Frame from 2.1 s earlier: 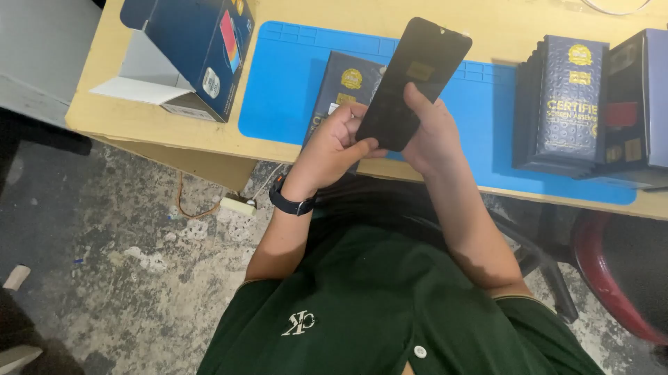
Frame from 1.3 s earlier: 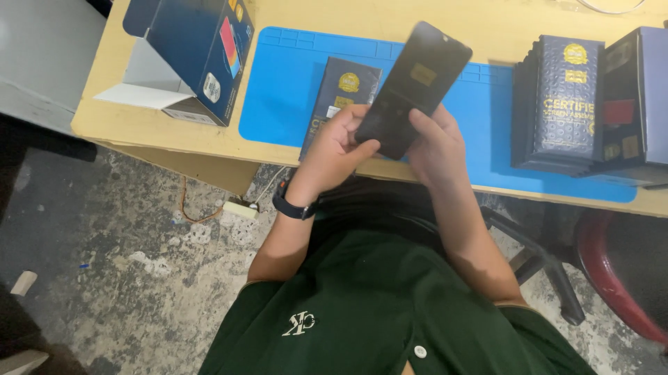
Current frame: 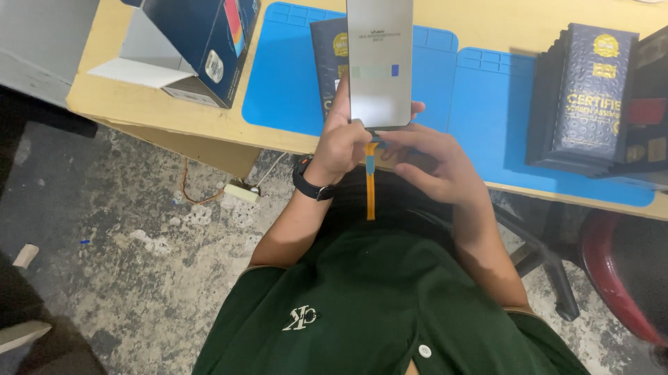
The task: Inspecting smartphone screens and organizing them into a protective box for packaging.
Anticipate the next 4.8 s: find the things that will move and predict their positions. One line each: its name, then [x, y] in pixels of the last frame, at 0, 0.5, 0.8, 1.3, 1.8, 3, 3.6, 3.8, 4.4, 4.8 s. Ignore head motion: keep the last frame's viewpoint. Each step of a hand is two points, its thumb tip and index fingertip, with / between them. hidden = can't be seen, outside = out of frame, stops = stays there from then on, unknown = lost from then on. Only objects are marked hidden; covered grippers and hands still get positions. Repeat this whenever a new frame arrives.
smartphone screen with orange flex cable: [380, 56] [383, 61] [384, 60] [386, 61] [389, 63] [380, 62] [380, 61] [382, 62] [398, 70] [408, 74]
left hand: [377, 128]/[378, 62] [373, 111]/[386, 67] [369, 104]/[383, 60] [377, 110]/[383, 64] [379, 111]/[387, 67] [373, 112]/[375, 62] [377, 110]/[375, 58] [377, 114]/[377, 62] [381, 125]/[386, 65] [384, 125]/[393, 70]
right hand: [395, 163]/[381, 137] [399, 163]/[381, 141] [398, 161]/[382, 140] [394, 172]/[377, 141] [395, 178]/[376, 143] [400, 195]/[377, 176] [393, 226]/[387, 218] [404, 190]/[402, 189] [404, 155]/[404, 149] [407, 151]/[411, 146]

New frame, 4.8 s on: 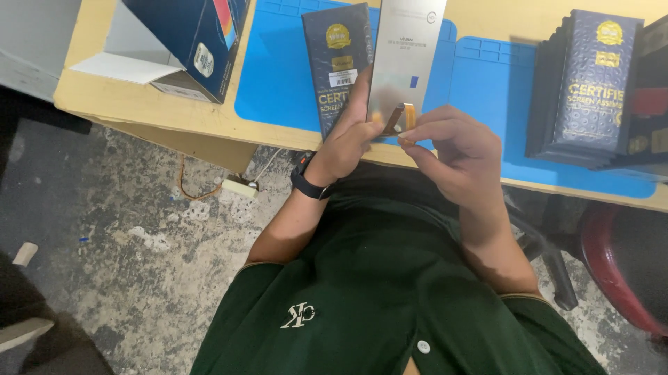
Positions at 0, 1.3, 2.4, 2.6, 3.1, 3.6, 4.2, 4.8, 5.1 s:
smartphone screen with orange flex cable: [404, 63] [413, 67] [391, 56] [390, 57] [392, 57] [392, 56] [395, 54] [402, 58] [402, 62]
left hand: [380, 117]/[389, 59] [397, 130]/[401, 64] [395, 109]/[382, 54] [401, 112]/[384, 54] [405, 115]/[388, 58] [400, 107]/[386, 49] [402, 110]/[394, 52] [406, 118]/[400, 54] [404, 126]/[415, 63]
right hand: [404, 144]/[408, 138] [420, 132]/[414, 130] [381, 136]/[435, 59] [380, 134]/[435, 58] [386, 130]/[437, 57] [393, 126]/[436, 69] [433, 119]/[434, 102] [425, 133]/[428, 118] [422, 146]/[417, 140]

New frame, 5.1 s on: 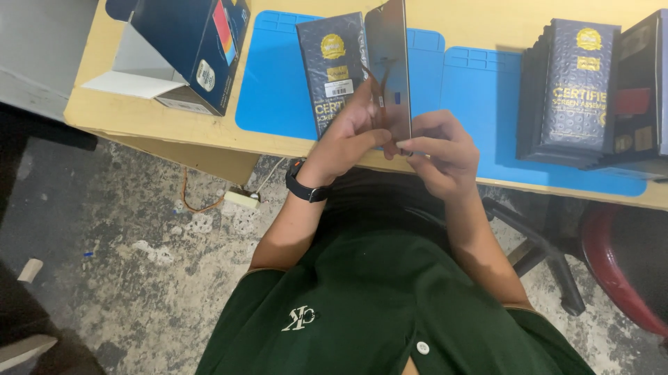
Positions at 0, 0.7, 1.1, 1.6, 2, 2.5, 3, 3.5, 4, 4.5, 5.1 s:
smartphone screen with orange flex cable: [389, 73] [398, 92] [405, 101] [416, 116] [417, 121] [417, 117] [419, 91] [412, 88] [427, 86] [426, 87] [418, 94]
left hand: [394, 133]/[401, 74] [387, 136]/[400, 74] [389, 144]/[404, 79] [400, 152]/[418, 91] [397, 152]/[418, 95] [396, 152]/[419, 96] [401, 135]/[405, 78] [410, 137]/[410, 74] [413, 154]/[430, 105] [420, 157]/[438, 129] [417, 169]/[430, 163]
right hand: [412, 151]/[407, 145] [400, 160]/[392, 168] [411, 142]/[406, 150] [440, 90]/[438, 107] [452, 109]/[429, 84] [447, 99]/[431, 74] [450, 81]/[478, 32] [409, 108]/[432, 62] [423, 98]/[428, 66] [426, 109]/[418, 69] [420, 118]/[417, 70]

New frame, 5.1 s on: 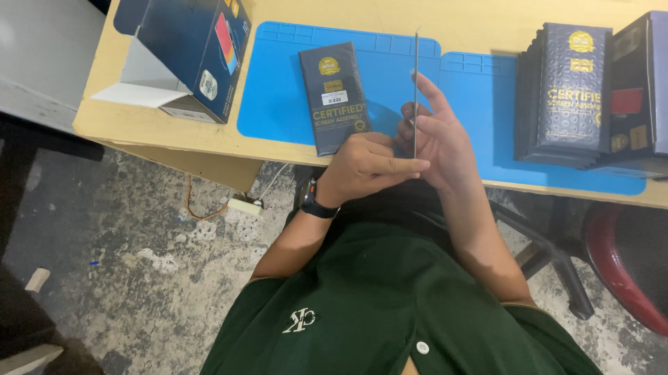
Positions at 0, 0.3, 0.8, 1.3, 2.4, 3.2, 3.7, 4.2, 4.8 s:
smartphone screen with orange flex cable: [415, 99] [409, 105] [400, 118] [382, 134] [382, 130] [457, 105] [447, 80] [421, 66] [440, 83]
left hand: [416, 172]/[428, 165] [415, 173]/[425, 168] [411, 164]/[419, 156] [377, 142]/[382, 135] [380, 138]/[384, 133] [392, 151]/[422, 142] [395, 126]/[403, 115] [379, 120]/[369, 95] [390, 134]/[382, 102]
right hand: [418, 122]/[414, 76] [413, 126]/[411, 79] [405, 138]/[404, 81] [387, 161]/[385, 94] [387, 153]/[390, 88] [440, 116]/[450, 91] [476, 114]/[464, 72] [451, 119]/[474, 70] [438, 123]/[426, 106]

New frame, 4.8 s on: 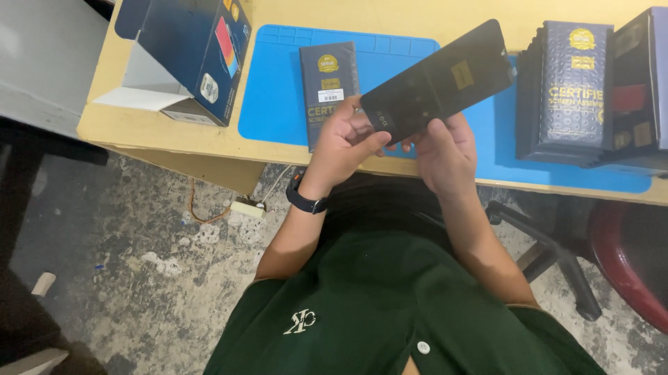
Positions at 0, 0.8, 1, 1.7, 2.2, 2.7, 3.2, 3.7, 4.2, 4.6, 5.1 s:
smartphone screen with orange flex cable: [437, 83] [484, 99] [482, 100] [477, 102] [370, 85] [311, 79] [299, 72] [309, 75] [313, 74] stops
navy bubble pouch with gold lettering: [331, 95] [329, 98] [333, 99] [357, 109] [366, 100] stops
small white barcode sticker: [330, 96] [331, 97] [333, 99] [354, 108] [355, 103] [356, 99] [356, 99] [362, 100] [371, 97] [377, 95] [377, 97]
left hand: [388, 135]/[380, 104] [370, 146]/[357, 110] [369, 154]/[362, 119] [392, 175]/[382, 138] [382, 144]/[382, 94] [314, 127]/[316, 88] [315, 117]/[304, 79] [325, 120]/[313, 77] [325, 119]/[313, 76] [326, 121]/[310, 75] [331, 122]/[313, 74]
right hand: [436, 124]/[424, 106] [478, 137]/[481, 102] [480, 133]/[481, 99] [473, 135]/[475, 108] [382, 146]/[382, 106] [384, 122]/[378, 113] [364, 96]/[347, 114] [350, 93]/[361, 91] [379, 89]/[384, 94] [388, 78]/[383, 75] [383, 94]/[368, 91]

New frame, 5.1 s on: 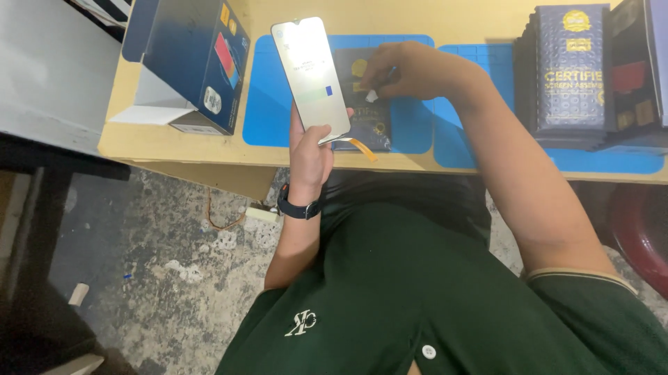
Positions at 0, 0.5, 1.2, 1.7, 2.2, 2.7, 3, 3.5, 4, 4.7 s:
smartphone screen with orange flex cable: [310, 79] [324, 83] [332, 86] [335, 87] [342, 89] [343, 88] [341, 88] [340, 94] stops
small white barcode sticker: [372, 96] [380, 72] [348, 82] [348, 88] [340, 99] [345, 97] [343, 96] [336, 104] stops
left hand: [329, 123]/[309, 79] [339, 128]/[324, 83] [340, 133]/[338, 91] [341, 133]/[341, 93] [346, 134]/[354, 104] [345, 131]/[354, 105] [345, 130]/[346, 89] [343, 137]/[344, 99] stops
right hand: [378, 92]/[364, 91] [380, 71]/[379, 79] [354, 82]/[355, 82] [354, 82]/[341, 75] [341, 92]/[352, 88] [339, 99]/[349, 90] [336, 99]/[356, 83] [335, 99]/[364, 15] [336, 101]/[364, 13] [340, 108]/[355, 21]

